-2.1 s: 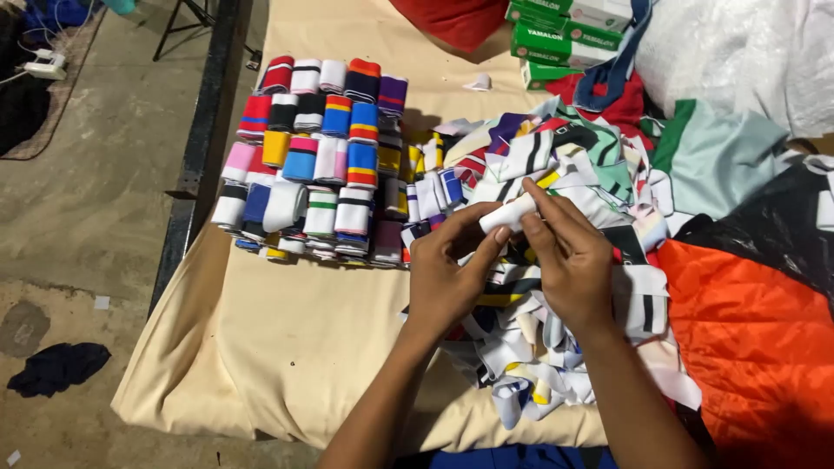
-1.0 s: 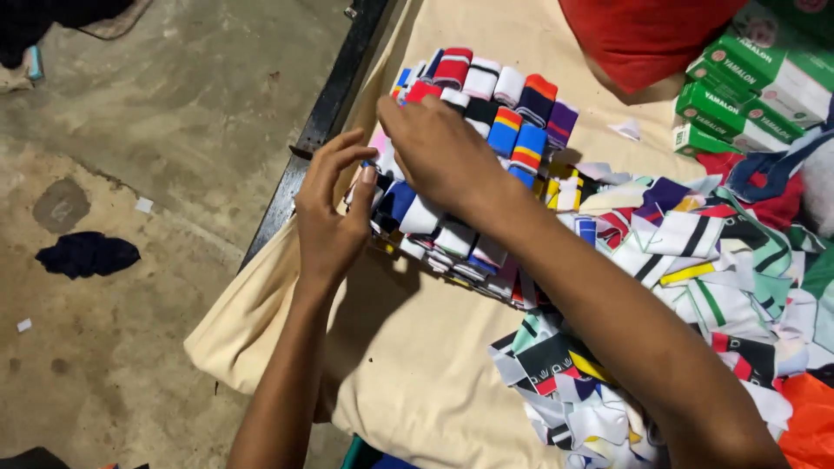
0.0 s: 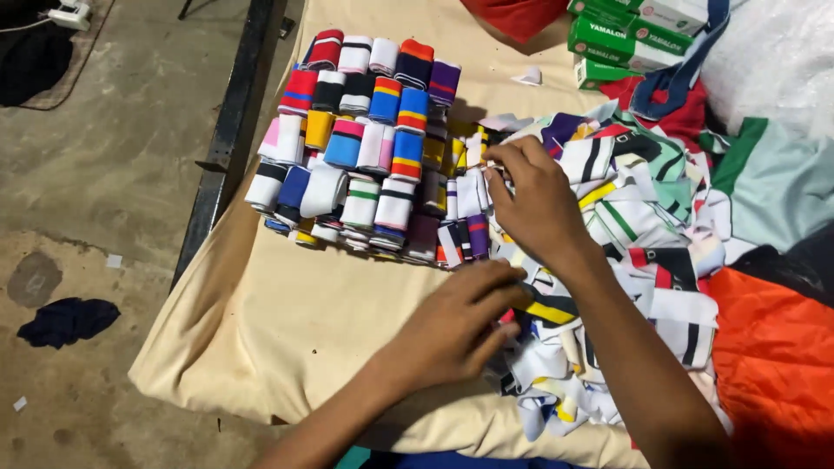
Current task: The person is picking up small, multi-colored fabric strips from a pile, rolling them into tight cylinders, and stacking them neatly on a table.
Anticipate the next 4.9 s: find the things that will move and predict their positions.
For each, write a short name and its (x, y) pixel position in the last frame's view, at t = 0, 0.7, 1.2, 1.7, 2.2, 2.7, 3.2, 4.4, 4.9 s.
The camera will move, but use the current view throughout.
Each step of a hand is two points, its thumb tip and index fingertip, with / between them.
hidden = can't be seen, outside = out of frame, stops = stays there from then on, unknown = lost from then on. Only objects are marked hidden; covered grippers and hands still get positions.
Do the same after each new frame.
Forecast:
pile of loose fabric strips: (599, 254) (608, 269) (621, 263) (623, 256) (611, 254) (611, 259) (618, 253) (607, 246) (607, 246)
left hand: (516, 324)/(530, 297) (586, 361)/(597, 315) (564, 339)/(572, 330) (537, 297)/(530, 292) (458, 306)/(455, 302) (449, 280)/(426, 291) (474, 299)/(454, 302) (472, 289)/(458, 285) (464, 282)/(457, 279)
right hand: (489, 171)/(485, 155) (498, 165)/(516, 145) (473, 154)/(489, 128) (461, 182)/(463, 164) (467, 183)/(467, 155) (454, 173)/(458, 160) (475, 218)/(480, 180) (444, 198)/(444, 192) (442, 196)/(452, 181)

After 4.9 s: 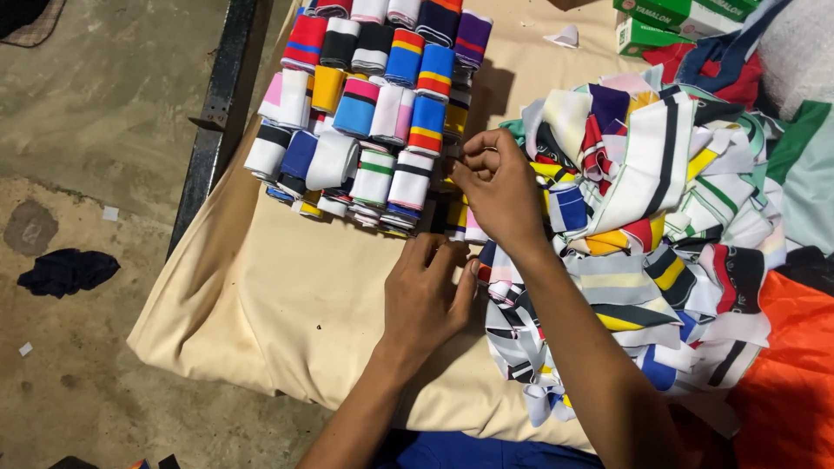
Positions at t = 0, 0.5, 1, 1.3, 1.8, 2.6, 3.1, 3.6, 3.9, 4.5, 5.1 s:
yellow, navy and white fabric roll: (456, 216) (456, 216) (456, 216) (462, 224) (457, 234) (448, 234) (432, 216) (438, 212) stops
left hand: (474, 261)/(466, 257) (470, 259)/(465, 254) (485, 272)/(487, 255) (477, 265)/(475, 266) (461, 254)/(458, 246) (448, 254)/(443, 251) (440, 250)/(443, 260) (455, 256)/(455, 236) (458, 258)/(457, 234) (464, 265)/(468, 239) (467, 265)/(470, 240)
right hand: (455, 166)/(467, 150) (466, 168)/(467, 163) (482, 206)/(477, 192) (464, 221)/(469, 208) (463, 235)/(465, 210) (459, 236)/(460, 201) (439, 213)/(449, 192) (454, 204)/(452, 196) (464, 177)/(464, 169) (449, 164)/(466, 152) (457, 171)/(462, 165)

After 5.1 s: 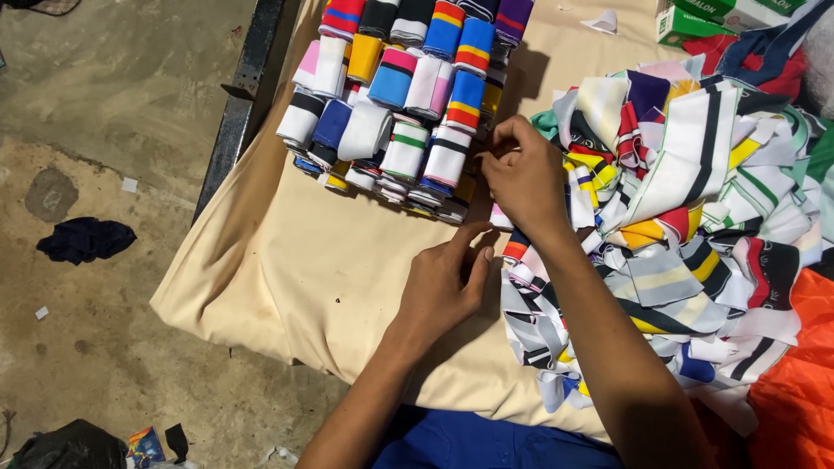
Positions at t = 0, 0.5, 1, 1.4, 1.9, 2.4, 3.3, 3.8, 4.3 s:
pink and white fabric roll: (500, 215) (500, 215) (506, 204) (501, 219) (489, 224) (487, 213) (471, 200) (463, 193) (463, 193)
left hand: (489, 251)/(493, 227) (491, 251)/(497, 227) (490, 250)/(491, 218) (492, 253)/(488, 214) (489, 244)/(487, 223) (474, 235)/(480, 228) (474, 239)/(477, 224) (483, 240)/(486, 220) (484, 241)/(487, 240)
right hand: (484, 157)/(489, 151) (500, 161)/(494, 152) (509, 206)/(502, 183) (503, 216)/(500, 198) (499, 237)/(491, 197) (493, 222)/(493, 195) (469, 201)/(467, 178) (487, 192)/(485, 167) (529, 179)/(524, 136)

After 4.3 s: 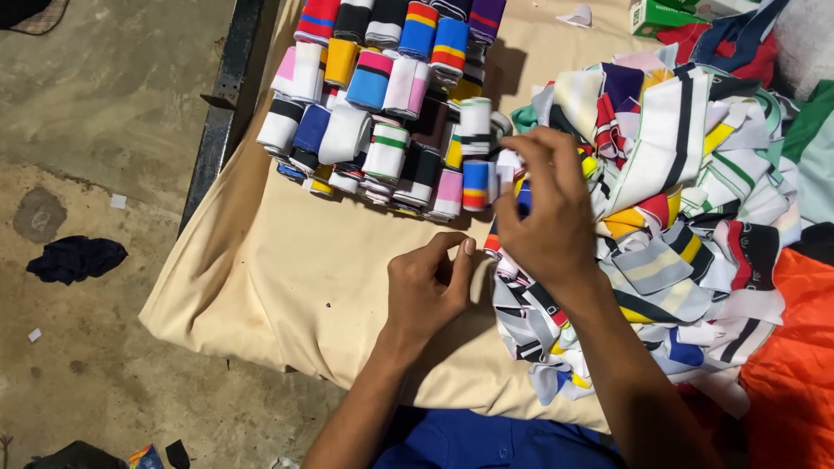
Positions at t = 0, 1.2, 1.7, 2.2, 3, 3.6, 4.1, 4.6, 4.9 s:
left hand: (469, 245)/(472, 244) (383, 207)/(379, 194) (355, 93)/(351, 30) (363, 77)/(350, 5) (448, 119)/(441, 52) (443, 122)/(444, 51) (493, 212)/(508, 145) (505, 260)/(530, 231) (496, 274)/(513, 245)
right hand: (508, 181)/(501, 139) (410, 133)/(447, 43) (360, 123)/(352, 39) (410, 98)/(419, 14) (472, 96)/(494, 65) (452, 93)/(474, 59) (470, 183)/(505, 114) (523, 222)/(512, 199) (532, 204)/(517, 191)

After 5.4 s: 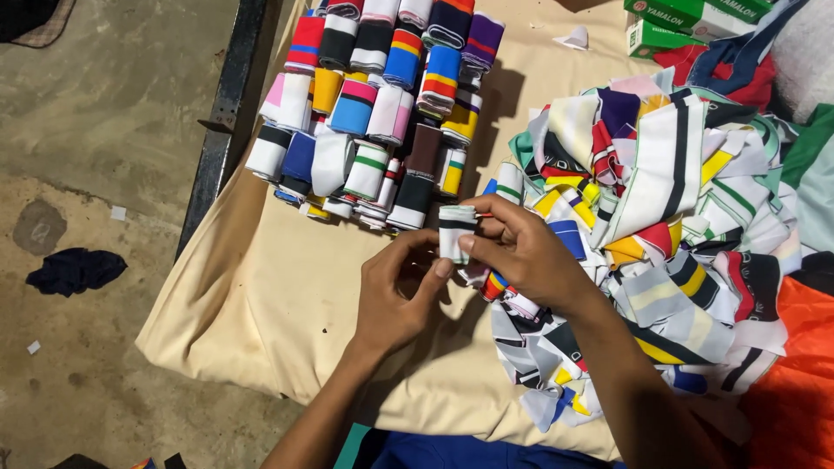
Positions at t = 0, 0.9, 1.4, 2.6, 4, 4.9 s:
yellow, navy and white fabric roll: hidden hidden hidden (464, 233) (455, 254) (460, 260)
mint fabric roll with black stripe: (456, 233) (452, 218) (441, 221) stops
left hand: (450, 260)/(443, 240) (442, 255)/(439, 265) (454, 267)/(452, 267) (445, 266)/(455, 243) (454, 266)/(450, 249) (460, 277)/(447, 250)
right hand: (462, 244)/(448, 212) (463, 230)/(461, 203) (446, 221)/(457, 207) (467, 254)/(463, 233) (472, 258)/(459, 235) (467, 264)/(457, 252)

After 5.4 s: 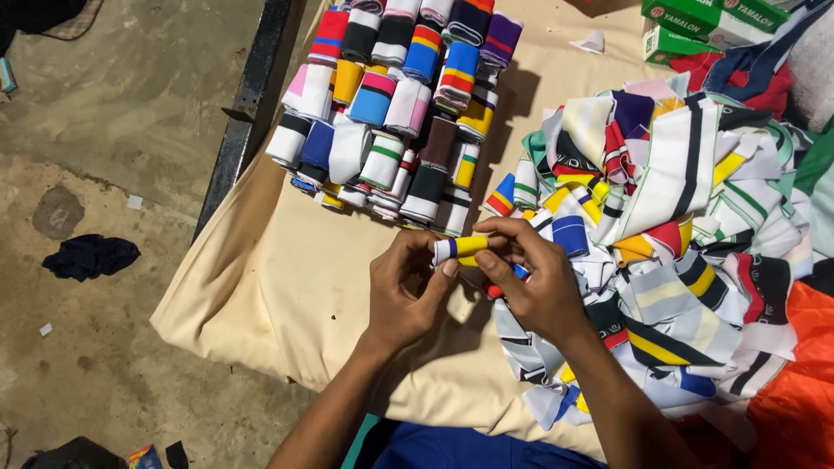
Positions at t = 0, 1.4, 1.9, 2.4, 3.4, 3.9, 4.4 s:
yellow, navy and white fabric roll: (460, 249) (471, 257) (449, 215) stops
left hand: (452, 261)/(441, 253) (473, 270)/(468, 243) (474, 271)/(466, 267) (471, 271)/(471, 254) (490, 279)/(482, 266) (490, 280)/(481, 268) (490, 279)/(489, 276)
right hand: (480, 251)/(475, 225) (490, 269)/(474, 250) (455, 216)/(463, 186) (447, 209)/(451, 194) (490, 218)/(485, 194) (486, 203)/(486, 200) (533, 189)/(515, 194)

